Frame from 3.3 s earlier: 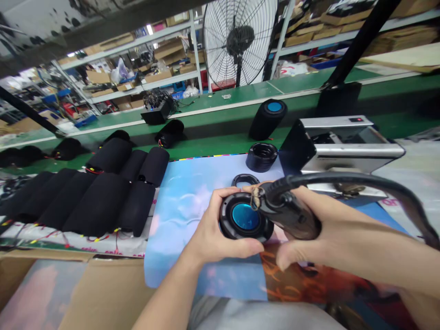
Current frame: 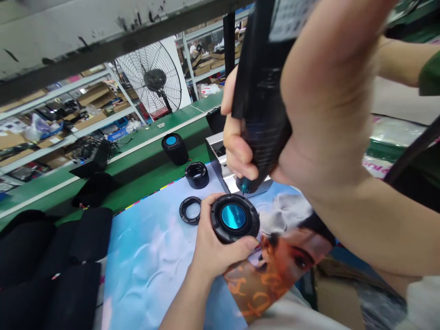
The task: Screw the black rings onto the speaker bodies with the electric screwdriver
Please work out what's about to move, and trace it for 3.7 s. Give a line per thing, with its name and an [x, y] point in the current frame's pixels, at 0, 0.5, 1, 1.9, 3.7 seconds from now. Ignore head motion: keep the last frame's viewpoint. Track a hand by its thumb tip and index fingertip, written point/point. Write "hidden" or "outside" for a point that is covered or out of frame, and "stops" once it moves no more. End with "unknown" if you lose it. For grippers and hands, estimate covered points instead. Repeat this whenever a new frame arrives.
black electric screwdriver: hidden hidden [342, 60] [271, 120] [331, 73]

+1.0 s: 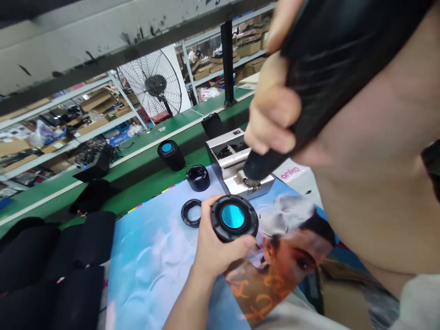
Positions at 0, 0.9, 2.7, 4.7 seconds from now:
black electric screwdriver: [330, 69] [266, 125] [311, 88] hidden
left hand: [259, 237]/[226, 200] [262, 239]/[225, 197] [261, 243]/[225, 198] [260, 247]/[224, 199]
right hand: [212, 111]/[221, 116] [267, 105]/[255, 138] unknown

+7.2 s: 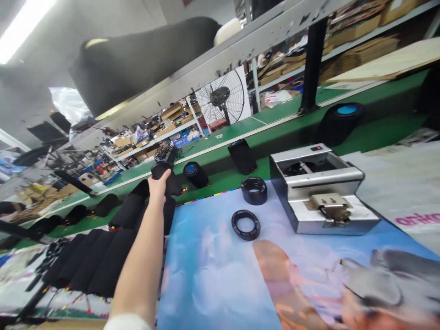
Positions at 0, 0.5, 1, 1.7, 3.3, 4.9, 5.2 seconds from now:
black electric screwdriver: hidden hidden [327, 236] [256, 219] [270, 240] hidden [275, 256]
black cylindrical speaker with blue end: [196, 174] [195, 174] [207, 226] [224, 248] [248, 247] stops
black plastic ring: [254, 185] [254, 185] [254, 185] [254, 185] [257, 244] [260, 247] [261, 248]
left hand: [167, 168]/[161, 168] [194, 164]/[186, 157] [218, 232]/[188, 195] [237, 282]/[217, 224] [269, 299]/[229, 222] [267, 296]/[229, 225] [269, 303]/[229, 224]

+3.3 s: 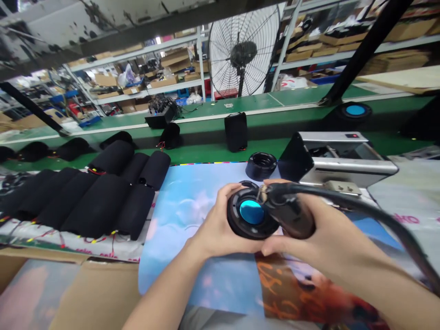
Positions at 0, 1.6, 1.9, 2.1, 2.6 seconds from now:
black electric screwdriver: [289, 211] hidden [291, 225] [299, 222] hidden
left hand: [275, 260]/[240, 186] [274, 258]/[244, 189] [274, 264]/[243, 188] [281, 268]/[245, 186] [286, 235]/[264, 188]

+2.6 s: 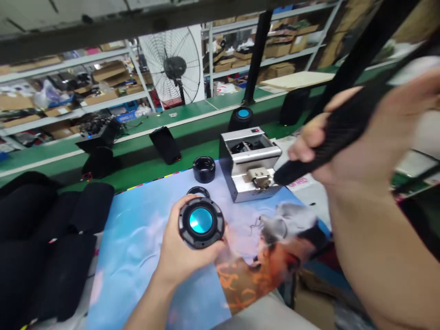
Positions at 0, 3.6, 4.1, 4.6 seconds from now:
black cylindrical speaker with blue end: [201, 222] [236, 205] [236, 220] [239, 210]
black plastic ring: [201, 223] [235, 206] [236, 221] [239, 211]
left hand: [221, 240]/[197, 200] [272, 243]/[229, 182] [272, 239]/[236, 205] [264, 233]/[231, 188]

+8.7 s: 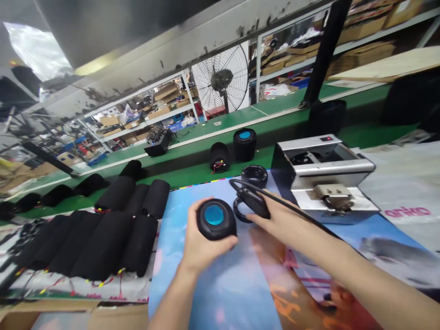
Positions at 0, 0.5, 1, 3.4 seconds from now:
black electric screwdriver: [258, 204] [273, 206] hidden hidden
black cylindrical speaker with blue end: [216, 220] [234, 241] [230, 236] [281, 244]
black plastic ring: [254, 173] [254, 175] hidden [283, 245]
left hand: [235, 232]/[206, 198] [252, 282]/[224, 216] [257, 268]/[220, 217] [321, 296]/[269, 216]

